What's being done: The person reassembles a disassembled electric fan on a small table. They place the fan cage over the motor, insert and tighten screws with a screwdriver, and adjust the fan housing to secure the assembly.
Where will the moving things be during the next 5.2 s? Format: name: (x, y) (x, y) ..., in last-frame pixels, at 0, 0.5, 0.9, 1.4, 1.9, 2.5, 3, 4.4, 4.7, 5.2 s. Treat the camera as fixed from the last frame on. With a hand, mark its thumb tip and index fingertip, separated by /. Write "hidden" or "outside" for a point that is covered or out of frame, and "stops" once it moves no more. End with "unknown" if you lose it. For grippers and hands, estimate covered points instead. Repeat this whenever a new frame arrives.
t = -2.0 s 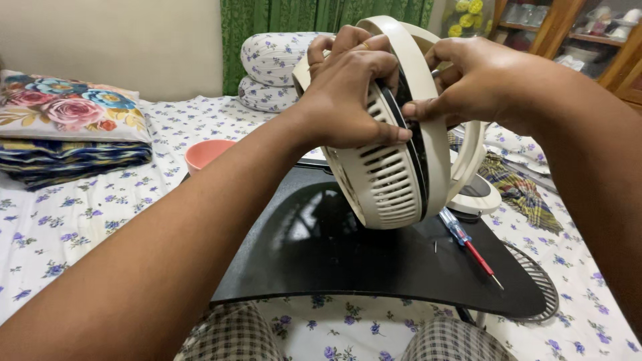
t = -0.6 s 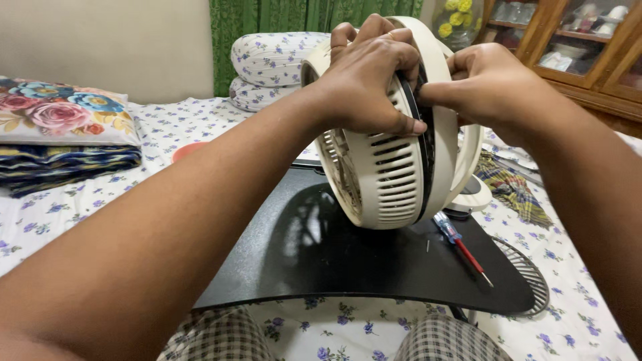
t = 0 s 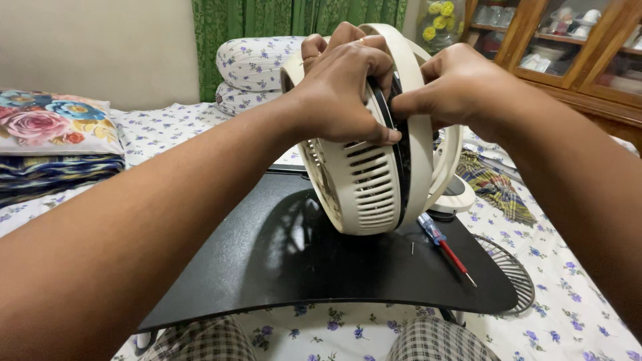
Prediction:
cream and black fan head: (373, 140) (374, 140) (360, 134) (349, 142) (349, 144) (344, 138) (341, 131) (344, 139) (349, 134) (344, 135)
left hand: (388, 143)/(366, 99) (382, 142)/(362, 100) (372, 145)/(357, 108) (373, 109)/(352, 91) (370, 76)/(349, 74) (321, 181)/(333, 61) (314, 145)/(340, 42) (313, 125)/(348, 47) (315, 125)/(355, 39) (292, 129)/(335, 39)
right hand: (397, 110)/(403, 102) (393, 112)/(403, 111) (383, 121)/(385, 113) (381, 109)/(382, 87) (395, 123)/(396, 85) (398, 106)/(409, 83) (404, 92)/(428, 71) (397, 90)/(392, 47) (390, 162)/(389, 82) (377, 163)/(378, 83)

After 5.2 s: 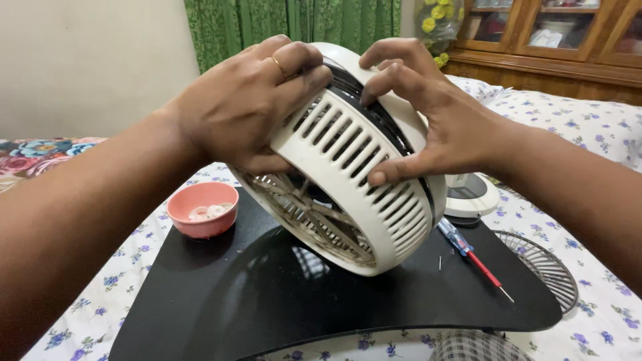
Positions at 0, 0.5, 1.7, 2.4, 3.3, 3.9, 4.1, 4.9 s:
cream and black fan head: (343, 162) (320, 154) (329, 161) (332, 165) (334, 170) (315, 174) (321, 179) (348, 208)
left hand: (291, 160)/(323, 68) (284, 147)/(306, 54) (283, 144)/(311, 55) (289, 158)/(320, 70) (291, 173)/(327, 84) (250, 186)/(249, 92) (258, 194)/(257, 109) (274, 277)/(260, 222)
right hand: (380, 188)/(372, 106) (387, 191)/(369, 111) (407, 124)/(406, 42) (342, 79)/(355, 28) (360, 68)/(353, 79) (430, 156)/(452, 152) (413, 176)/(396, 187) (413, 191)/(448, 178)

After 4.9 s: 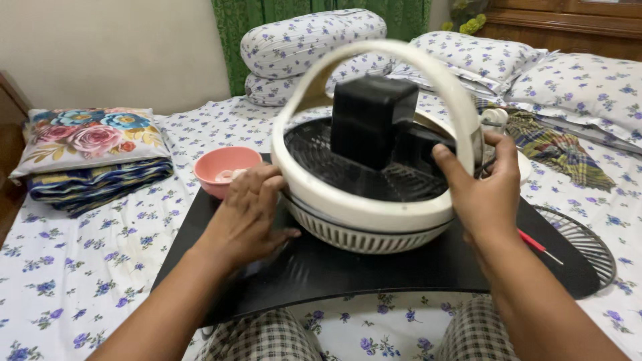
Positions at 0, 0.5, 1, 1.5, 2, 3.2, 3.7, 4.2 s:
red and clear blue screwdriver: (522, 235) (522, 235) (548, 208) (400, 142) (386, 133) hidden (382, 122) (340, 117)
left hand: (297, 231)/(285, 176) (307, 186)/(292, 160) (377, 220)/(362, 200) (381, 219)/(370, 203) (371, 155)/(367, 151) (463, 94)/(437, 69) (354, 163)/(344, 161) (345, 165)/(344, 163)
right hand: (438, 150)/(475, 138) (524, 166)/(542, 156) (543, 211)/(545, 211) (435, 130)/(429, 125) (419, 139)/(414, 136) (472, 33)/(457, 14) outside/(446, 23) (483, 5)/(440, 50)

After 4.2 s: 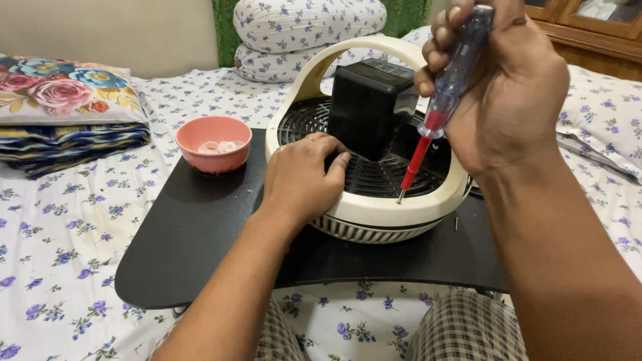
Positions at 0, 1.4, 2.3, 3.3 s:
left hand: (345, 157)/(343, 155) (424, 125)/(430, 123) (431, 129)/(425, 120) (427, 135)/(427, 125)
right hand: (518, 4)/(464, 48) (450, 42)/(448, 18) (444, 52)/(446, 11) (459, 55)/(448, 17)

